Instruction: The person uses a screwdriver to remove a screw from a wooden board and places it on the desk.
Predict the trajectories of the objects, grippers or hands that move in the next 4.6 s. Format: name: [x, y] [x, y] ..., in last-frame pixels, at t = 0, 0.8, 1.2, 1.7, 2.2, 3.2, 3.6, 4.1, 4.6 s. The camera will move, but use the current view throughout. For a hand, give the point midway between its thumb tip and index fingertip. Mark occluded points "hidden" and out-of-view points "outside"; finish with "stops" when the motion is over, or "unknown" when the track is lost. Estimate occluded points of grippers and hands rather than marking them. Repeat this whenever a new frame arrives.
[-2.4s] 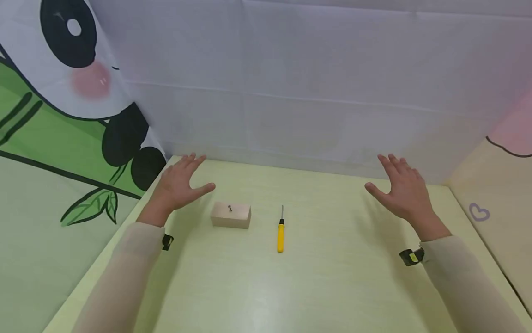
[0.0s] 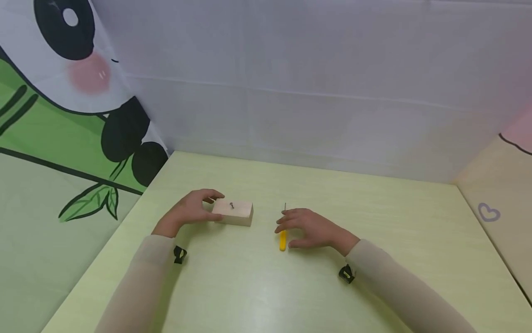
yellow-handled screwdriver: [283, 232] [283, 230] [282, 229] [277, 224] [266, 205] [232, 184] [230, 185] stops
right hand: [276, 237] [273, 248] [269, 247] [264, 236] [253, 209] [223, 173] stops

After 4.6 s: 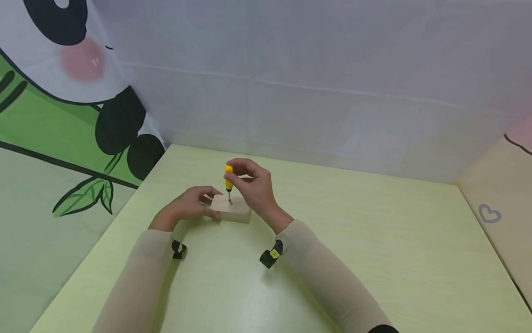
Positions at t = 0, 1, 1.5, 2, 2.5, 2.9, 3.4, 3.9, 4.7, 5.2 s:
right hand: [220, 170] [211, 171] [207, 174] [207, 175] [203, 177] [207, 173] [208, 173] [209, 176] [209, 170] [211, 168]

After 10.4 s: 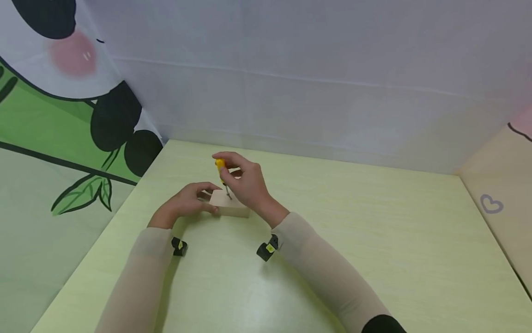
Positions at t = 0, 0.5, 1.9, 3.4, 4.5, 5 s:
yellow-handled screwdriver: [223, 176] [224, 176] [224, 175] [231, 173] [234, 168] [226, 174]
right hand: [211, 163] [211, 165] [210, 164] [218, 163] [221, 161] [214, 163]

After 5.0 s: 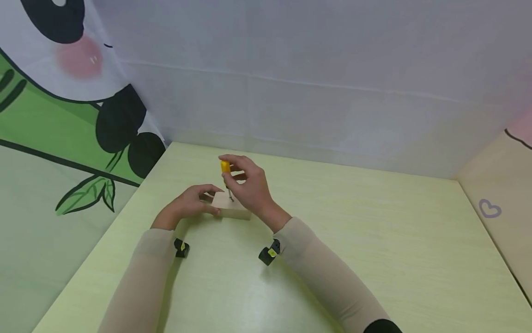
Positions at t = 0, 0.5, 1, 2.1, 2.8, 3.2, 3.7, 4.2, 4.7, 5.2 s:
yellow-handled screwdriver: [227, 177] [219, 176] [224, 175] [268, 186] [287, 205] [294, 211] stops
right hand: [215, 166] [214, 164] [218, 162] [260, 168] [279, 185] [283, 192] [284, 195] [283, 196] [286, 197] [279, 189]

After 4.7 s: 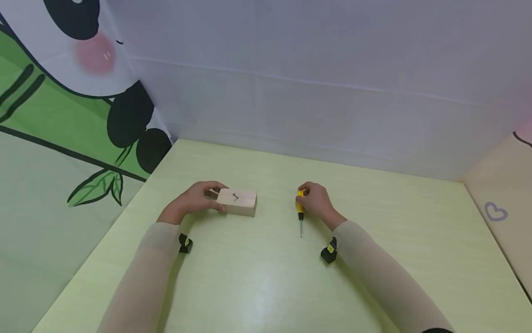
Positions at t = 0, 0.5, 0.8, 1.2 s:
right hand: [290, 194] [284, 186] [263, 189] [248, 197]

